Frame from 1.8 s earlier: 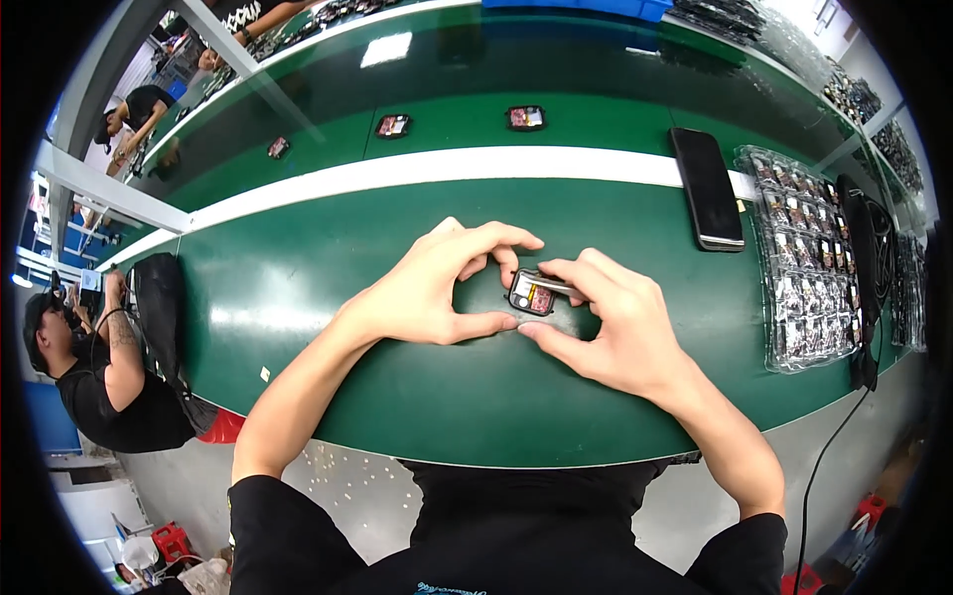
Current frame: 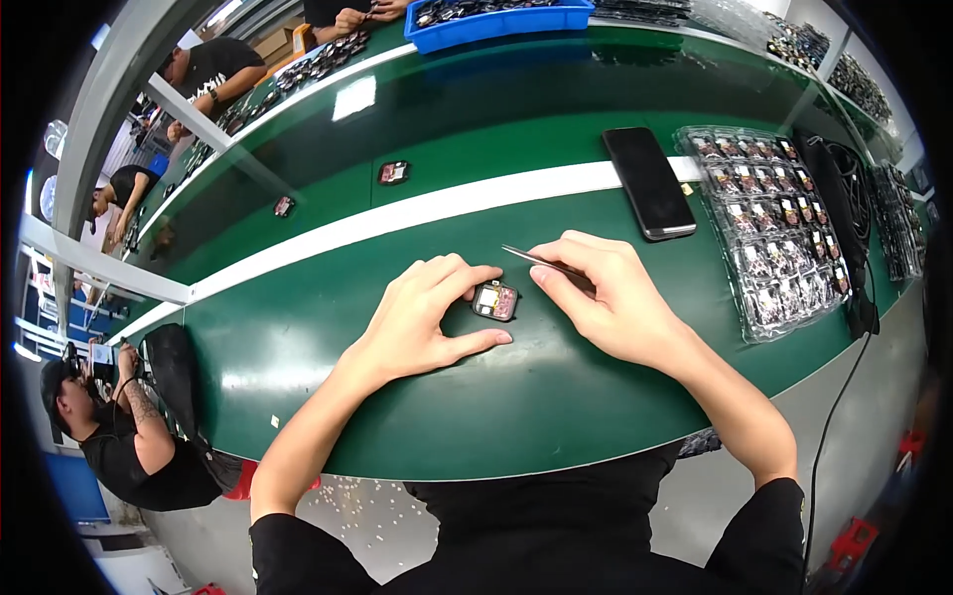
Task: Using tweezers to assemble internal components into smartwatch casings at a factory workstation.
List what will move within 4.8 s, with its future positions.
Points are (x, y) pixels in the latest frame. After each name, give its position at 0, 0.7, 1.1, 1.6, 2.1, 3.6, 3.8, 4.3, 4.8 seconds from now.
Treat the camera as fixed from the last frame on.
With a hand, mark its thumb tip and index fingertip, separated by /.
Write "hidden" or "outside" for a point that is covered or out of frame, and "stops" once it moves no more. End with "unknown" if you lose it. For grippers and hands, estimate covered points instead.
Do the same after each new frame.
metal tweezers: (548, 265) (558, 307) (555, 306) (556, 306) (554, 303) (557, 310) stops
left hand: (500, 339)/(497, 278) (497, 340)/(501, 286) (494, 341)/(502, 289) (493, 342)/(498, 285) (485, 340)/(497, 290) (486, 341)/(500, 300) stops
right hand: (538, 274)/(529, 262) (557, 309)/(545, 296) (551, 310)/(543, 297) (553, 312)/(541, 292) (550, 306)/(537, 292) (550, 312)/(540, 300) (549, 312)/(539, 303) stops

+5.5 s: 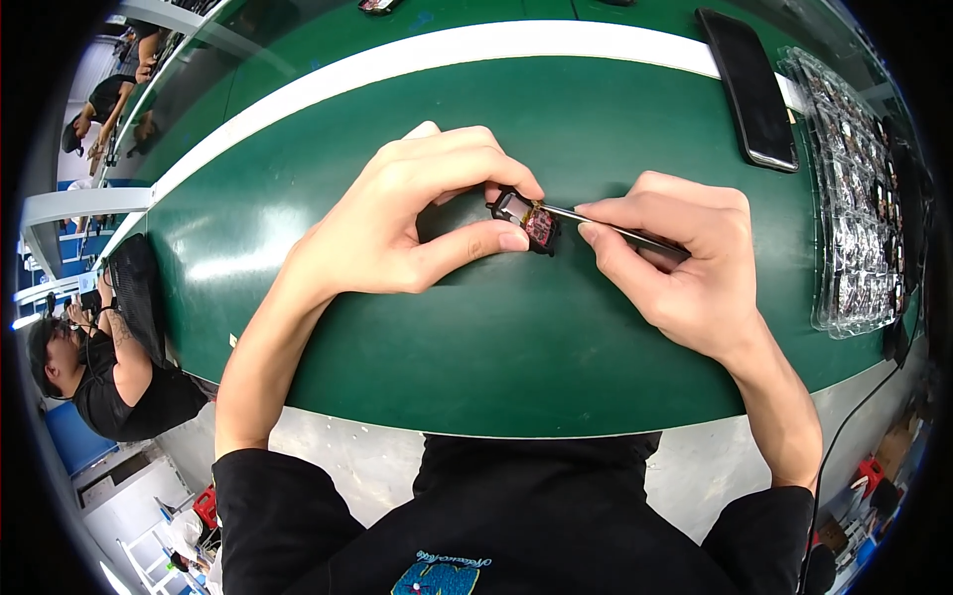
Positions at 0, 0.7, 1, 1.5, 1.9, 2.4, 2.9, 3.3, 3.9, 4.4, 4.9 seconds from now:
metal tweezers: (614, 231) (619, 230) (615, 230) (610, 234) (642, 204) (608, 205) (606, 197) (594, 194) (629, 154) (669, 120) (655, 172)
open black smartwatch casing: (524, 220) (526, 220) (525, 222) (523, 221) (444, 162) (373, 185) stops
open black smartwatch casing: (676, 7) (676, 7) (676, 7) (676, 7) (676, 7) (676, 7) outside (477, 3) (491, 82) (564, 211) (574, 216)
open black smartwatch casing: (378, 4) (378, 4) (378, 4) (378, 4) (378, 4) (378, 4) outside outside (497, 28) (472, 118) (469, 127)
left hand: (505, 248)/(533, 197) (507, 252)/(534, 199) (507, 253)/(535, 199) (505, 251)/(535, 196) (427, 192)/(448, 138) (667, 30)/outside outside (499, 8)/outside (518, 94)/(525, 45) (583, 249)/(579, 158) (551, 264)/(574, 178)
right hand: (600, 229)/(586, 208) (608, 229)/(597, 217) (604, 231)/(595, 214) (600, 233)/(585, 211) (633, 207)/(628, 187) (593, 211)/(582, 182) (594, 202)/(582, 174) (583, 201)/(575, 178) (625, 161)/(614, 147) (680, 130)/(659, 125) (654, 183)/(645, 165)

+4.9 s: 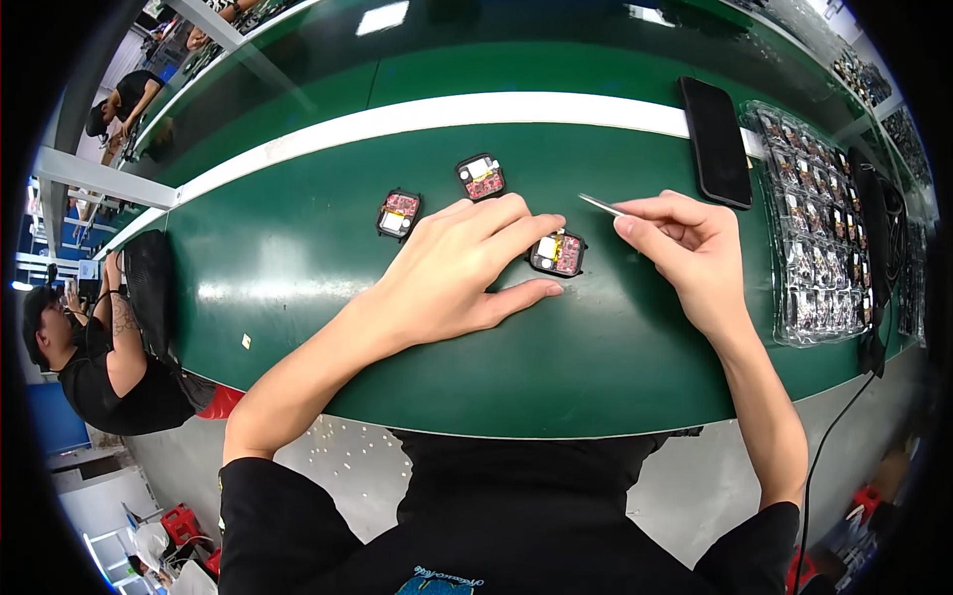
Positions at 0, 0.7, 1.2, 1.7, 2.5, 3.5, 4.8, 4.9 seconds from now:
metal tweezers: (622, 216) (620, 278) (624, 273) (605, 271) (613, 283) (630, 269) (867, 194) (853, 178)
open black smartwatch casing: (557, 253) (556, 277) (554, 268) (555, 269) (545, 281) (545, 280) (856, 193) (841, 166)
open black smartwatch casing: (479, 177) (479, 177) (479, 177) (479, 177) (479, 177) (479, 177) (501, 192) (521, 215)
left hand: (538, 292)/(558, 221) (534, 306)/(556, 244) (538, 298)/(555, 237) (537, 297)/(553, 243) (526, 308)/(549, 252) (529, 309)/(553, 251) (484, 227)/(499, 173) (503, 253)/(520, 188)
right hand: (621, 224)/(615, 210) (617, 278)/(612, 271) (620, 276)/(614, 260) (611, 277)/(601, 254) (611, 284)/(604, 270) (621, 273)/(616, 259) (846, 193)/(856, 200) (836, 170)/(849, 182)

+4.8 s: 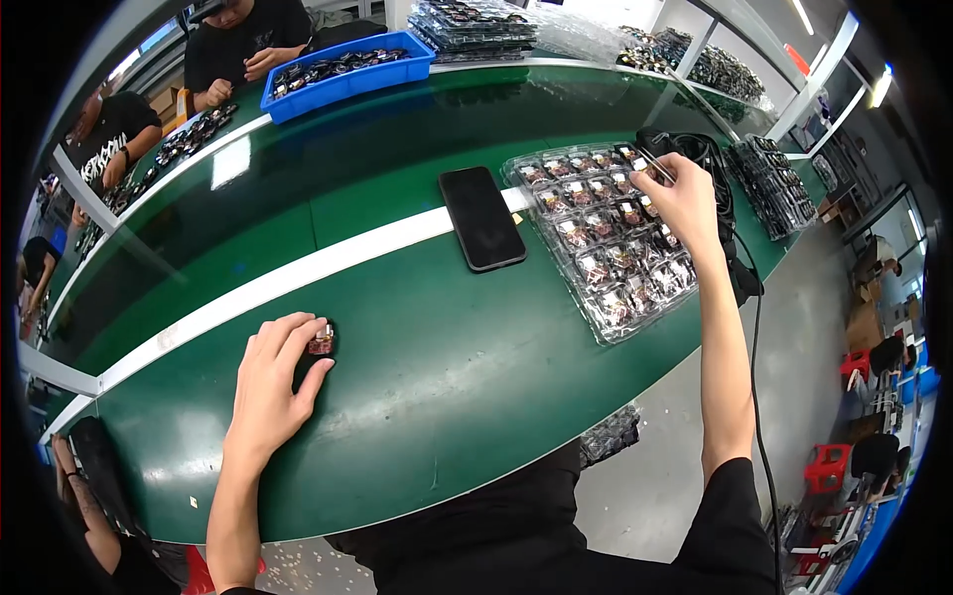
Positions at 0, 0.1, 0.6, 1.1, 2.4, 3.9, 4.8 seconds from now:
metal tweezers: (655, 165) (644, 158) (524, 181) (407, 317) (415, 365) (401, 368) (411, 374)
open black smartwatch casing: (643, 173) (627, 156) hidden hidden hidden hidden hidden
open black smartwatch casing: (320, 339) (337, 351) (361, 378) (364, 388) (364, 384) (363, 383) (361, 393)
left hand: (324, 367)/(317, 323) (343, 382)/(333, 331) (374, 402)/(363, 342) (375, 424)/(365, 357) (371, 417)/(364, 366) (367, 402)/(355, 361) (366, 422)/(361, 372)
right hand: (631, 180)/(648, 177) (622, 164)/(643, 164) (520, 191)/(513, 189) (408, 326)/(395, 315) (411, 367)/(407, 366) (407, 370)/(393, 362) (407, 376)/(401, 373)

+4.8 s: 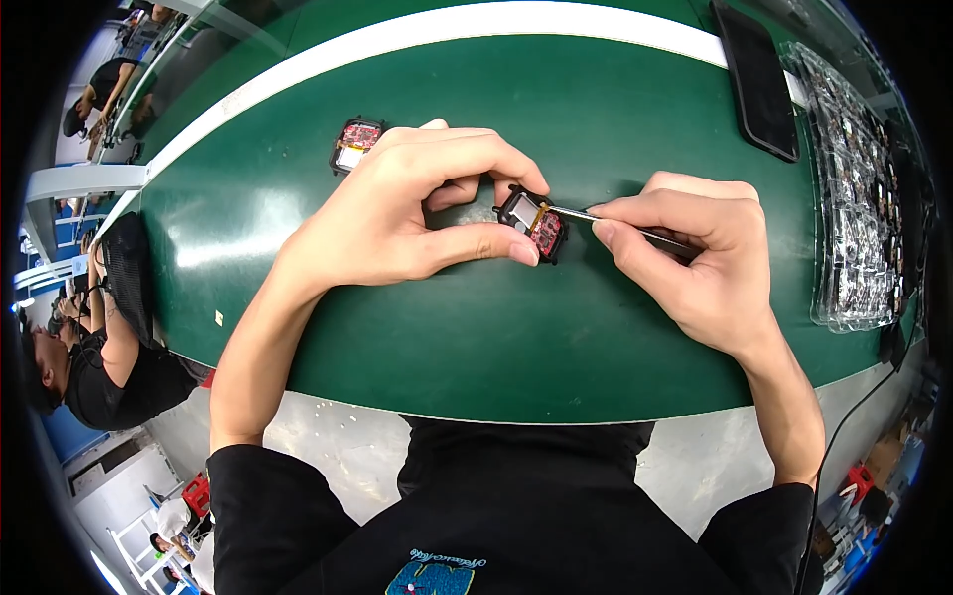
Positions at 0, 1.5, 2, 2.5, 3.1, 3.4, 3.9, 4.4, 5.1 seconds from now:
metal tweezers: (619, 228) (623, 232) (624, 234) (623, 235) (628, 234) (633, 164) (597, 217) (830, 157) hidden
open black smartwatch casing: (357, 144) (357, 144) (357, 144) (357, 144) (357, 144) (357, 144) (357, 144) (357, 144) (515, 188)
open black smartwatch casing: (532, 225) (533, 229) (535, 230) (532, 228) (532, 226) (542, 220) (563, 230) (810, 150) hidden
left hand: (514, 267)/(538, 190) (514, 272)/(538, 205) (517, 271)/(539, 208) (515, 270)/(537, 208) (519, 273)/(543, 204) (526, 268)/(553, 197) (520, 266)/(566, 182) (398, 170)/(346, 121) (509, 229)/(527, 149)
right hand: (613, 227)/(606, 219) (613, 232)/(606, 224) (615, 229)/(608, 225) (611, 233)/(607, 226) (623, 232)/(618, 217) (634, 188)/(628, 171) (567, 265)/(580, 200) (802, 179)/(830, 150) (890, 126)/(875, 127)

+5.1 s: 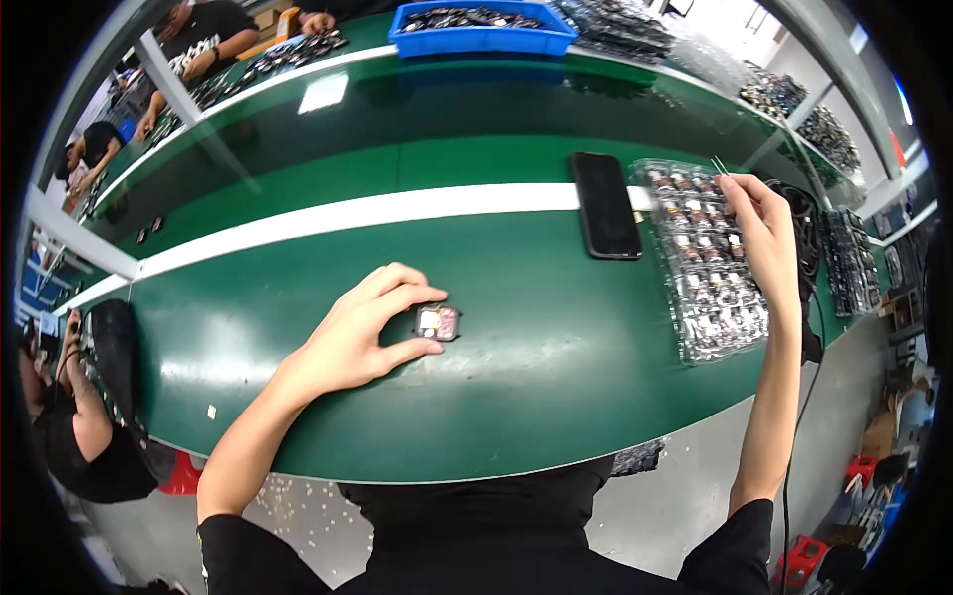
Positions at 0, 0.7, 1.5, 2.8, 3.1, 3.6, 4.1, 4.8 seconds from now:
metal tweezers: (727, 177) (502, 329) (491, 324) (491, 325) (490, 327) (489, 332) (490, 333) (485, 339)
left hand: (436, 352)/(443, 298) (438, 361)/(446, 308) (433, 357)/(437, 310) (428, 354)/(434, 308) (419, 365)/(434, 313) (422, 366)/(434, 319) stops
right hand: (720, 187)/(713, 195) (488, 333)/(486, 331) (488, 327)/(479, 316) (486, 328)/(477, 314) (481, 331)/(473, 318) (481, 335)/(471, 324) (485, 333)/(479, 327) (482, 338)/(474, 332)

